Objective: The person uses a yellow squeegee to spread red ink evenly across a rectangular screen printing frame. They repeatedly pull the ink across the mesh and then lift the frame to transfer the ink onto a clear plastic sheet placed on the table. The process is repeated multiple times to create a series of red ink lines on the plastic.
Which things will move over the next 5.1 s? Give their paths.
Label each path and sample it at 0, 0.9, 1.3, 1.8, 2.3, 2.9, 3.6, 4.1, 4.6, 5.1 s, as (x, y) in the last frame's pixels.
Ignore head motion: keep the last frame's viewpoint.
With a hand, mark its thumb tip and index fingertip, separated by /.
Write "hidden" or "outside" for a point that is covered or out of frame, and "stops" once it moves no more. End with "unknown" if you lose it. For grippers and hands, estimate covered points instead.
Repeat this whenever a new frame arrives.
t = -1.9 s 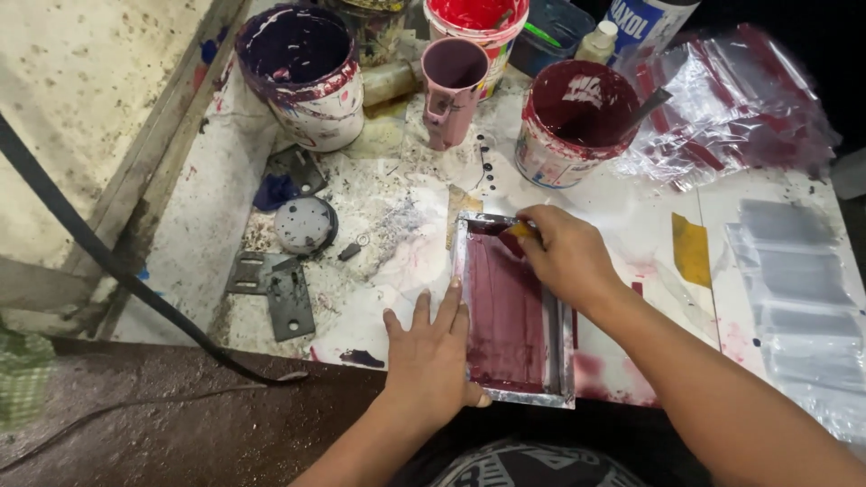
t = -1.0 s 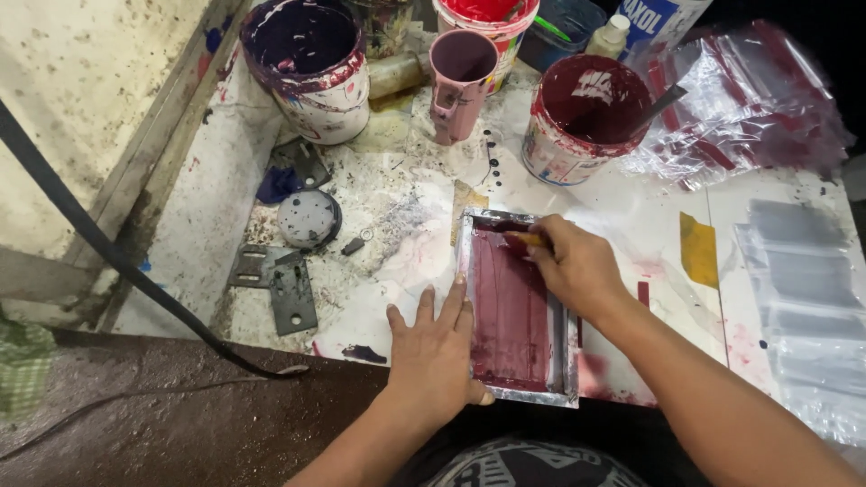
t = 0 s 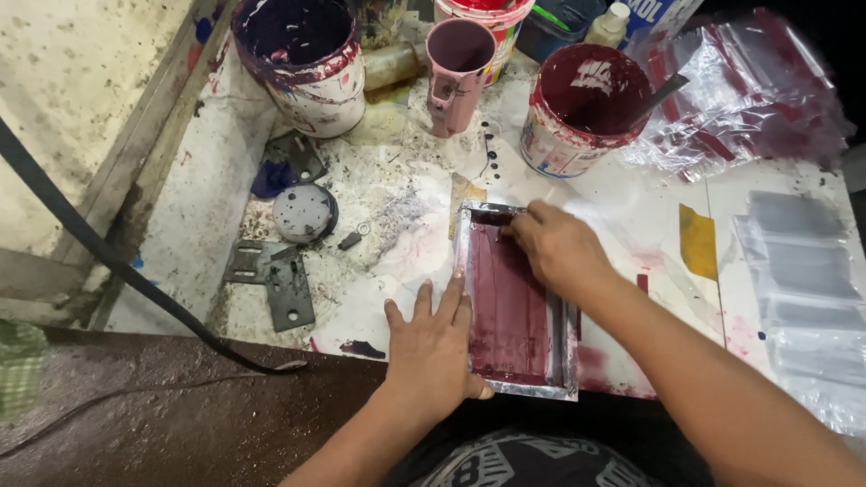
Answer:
yellow squeegee: (511, 231) (511, 382) (354, 318) stops
rectangular screen printing frame: (516, 302) (507, 298) (502, 302) (496, 307) (493, 307) (346, 244) (347, 242) (338, 221) stops
clear plastic sheet with red stripes: (595, 331) (595, 331) (595, 331) (595, 331) (595, 331) (595, 331) (595, 331) (595, 331) (575, 298) (578, 299)
left hand: (493, 397)/(465, 298) (477, 394)/(464, 296) (456, 317)/(443, 280) (470, 300)/(443, 296) (454, 298)/(440, 315) (297, 233)/(279, 262) (275, 238)/(284, 236) (379, 225)/(367, 218) (470, 288)/(456, 289) (476, 287)/(470, 299)
right hand: (516, 231)/(525, 235) (512, 413)/(515, 375) (661, 377)/(662, 353) (692, 365)/(696, 336) (696, 362)/(696, 338) (711, 362)/(720, 334) (710, 352)/(727, 325) (711, 344)/(720, 323) (699, 338)/(702, 326) (711, 340)/(707, 340)

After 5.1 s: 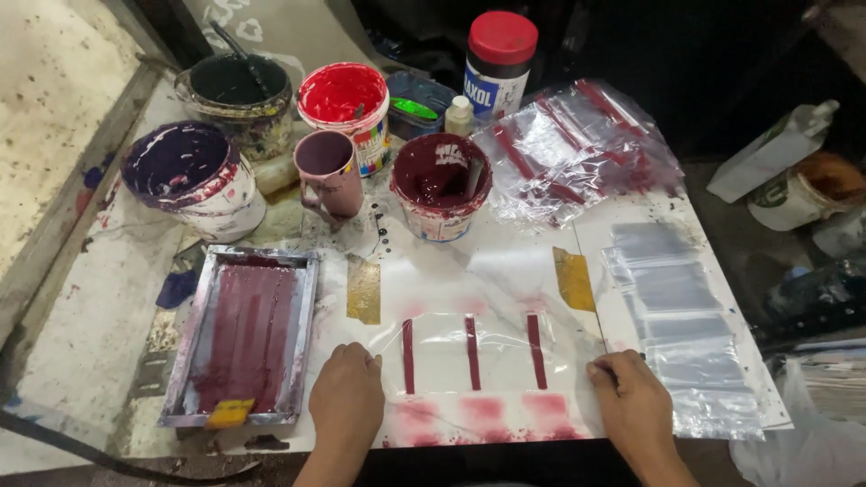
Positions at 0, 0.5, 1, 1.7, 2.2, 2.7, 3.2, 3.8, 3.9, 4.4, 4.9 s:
clear plastic sheet with red stripes: (472, 353) (574, 256) (611, 126) (566, 124) (564, 133) stops
clear plastic sheet: hidden hidden hidden hidden (679, 310) (680, 326) (698, 321) (704, 342) (711, 333) (656, 324) (548, 317)
left hand: (372, 359)/(369, 372) (490, 273)/(479, 286) (552, 150)/(551, 162) (517, 142)/(514, 137) (653, 284)/(653, 255) (664, 321)/(650, 306) (709, 296)/(674, 332) (712, 285)/(700, 290) (710, 270)/(708, 280) (588, 221)/(573, 219) (445, 296)/(442, 274)
right hand: (596, 371)/(596, 371) (718, 271)/(723, 271) (732, 95)/(733, 99) (660, 85)/(660, 72) (714, 310)/(715, 288) (695, 360)/(698, 366) (719, 328)/(718, 330) (714, 350)/(714, 342) (709, 366)/(703, 358) (730, 407)/(731, 409) (664, 322)/(680, 305)

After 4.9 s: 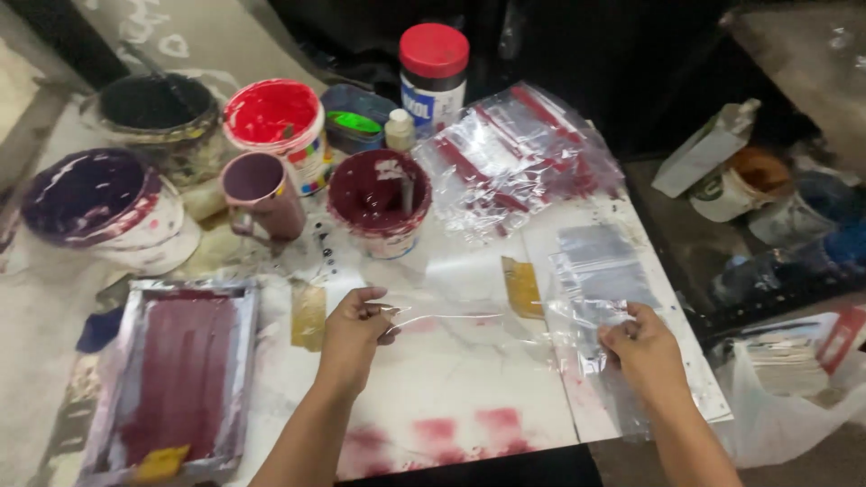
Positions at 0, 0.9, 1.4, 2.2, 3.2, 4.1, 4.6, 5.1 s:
clear plastic sheet: (494, 331) (438, 358) (440, 355) (434, 363) (440, 372) (436, 373) stops
left hand: (389, 317)/(386, 294) (327, 360)/(333, 346) (322, 371)/(336, 341) (319, 377)/(322, 349) (323, 388)/(318, 355) (400, 422)/(366, 366) stops
right hand: (606, 328)/(622, 309) (541, 331)/(555, 295) (546, 336)/(554, 326) (541, 345)/(547, 327) (552, 349)/(558, 329) (525, 374)/(531, 345) (513, 384)/(520, 351) (516, 381)/(525, 357)

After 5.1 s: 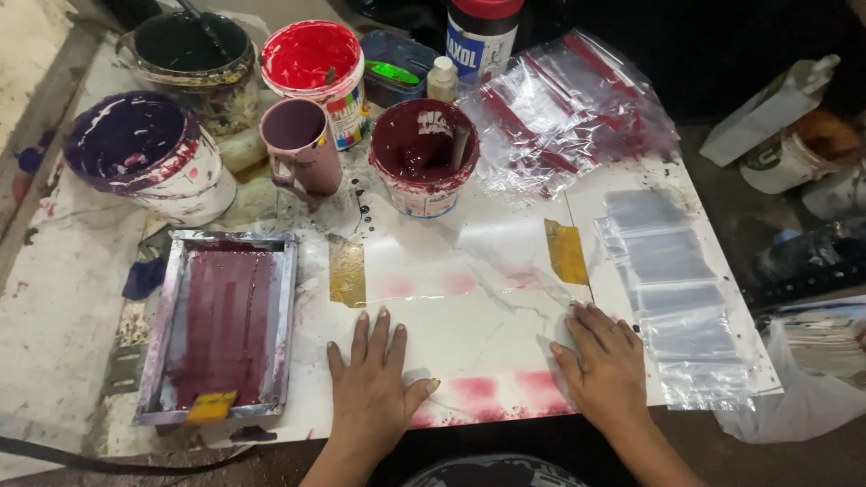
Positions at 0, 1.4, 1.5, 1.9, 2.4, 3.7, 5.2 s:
rectangular screen printing frame: (222, 326) (234, 321) (232, 322) (243, 326) (454, 340) (531, 317) (536, 320)
left hand: (434, 381)/(401, 330) (166, 343)/(154, 345) (172, 346)/(161, 348) (177, 354)/(168, 357) (394, 361)/(387, 374) (485, 334)/(471, 326) (493, 337)/(479, 324)
right hand: (559, 345)/(568, 322) (298, 341)/(303, 338) (283, 338)/(294, 336) (289, 340)/(302, 336) (524, 380)/(521, 363) (625, 401)/(617, 382) (626, 401)/(621, 382)

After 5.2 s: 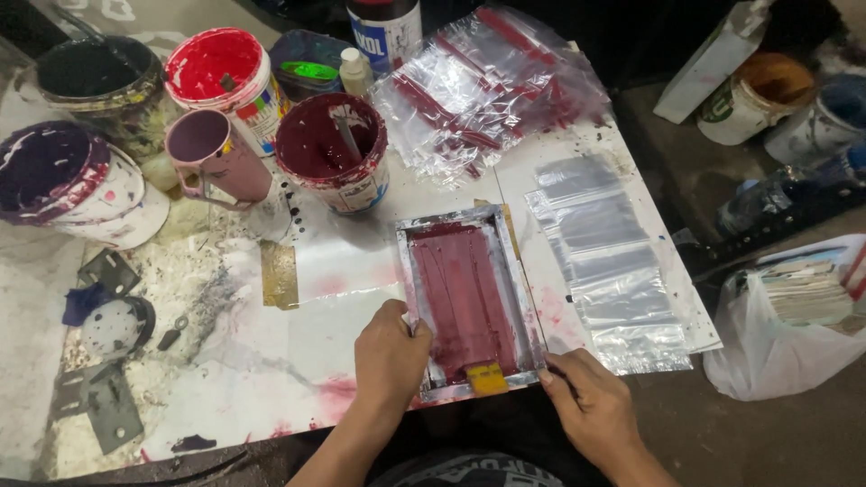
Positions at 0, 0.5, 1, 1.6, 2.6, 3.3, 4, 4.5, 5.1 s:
yellow squeegee: (486, 377) (486, 377) (486, 377) (486, 377) (482, 375) (488, 355) (472, 252) (469, 248) (482, 242)
left hand: (416, 324)/(408, 313) (419, 324)/(407, 310) (419, 323)/(408, 309) (422, 321)/(409, 309) (462, 383)/(418, 306) (457, 396)/(422, 311) stops
right hand: (546, 375)/(544, 356) (545, 373)/(544, 356) (544, 371)/(544, 356) (542, 369)/(543, 361) (488, 387)/(486, 371) (484, 350)/(492, 359) (472, 250)/(468, 239) (461, 254)/(465, 239) (469, 242)/(469, 227)

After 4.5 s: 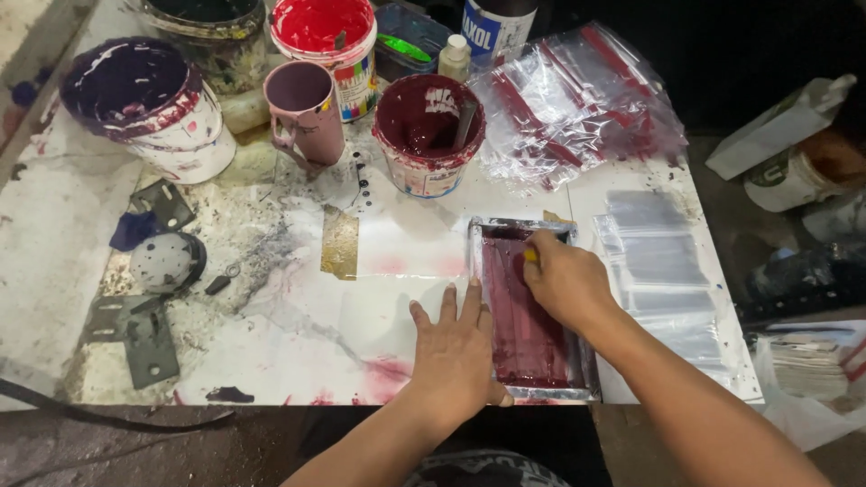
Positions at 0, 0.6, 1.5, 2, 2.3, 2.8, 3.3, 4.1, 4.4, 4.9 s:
yellow squeegee: (530, 257) (544, 254) (547, 240) (536, 249) (542, 338) (545, 292) (530, 231) (533, 238) (524, 251) (534, 367)
right hand: (532, 261)/(536, 247) (543, 251)/(540, 236) (563, 245)/(562, 237) (546, 253)/(548, 254) (565, 344)/(558, 340) (552, 292)/(551, 277) (541, 235)/(539, 218) (541, 240)/(537, 237) (528, 256)/(529, 255) (543, 372)/(545, 376)

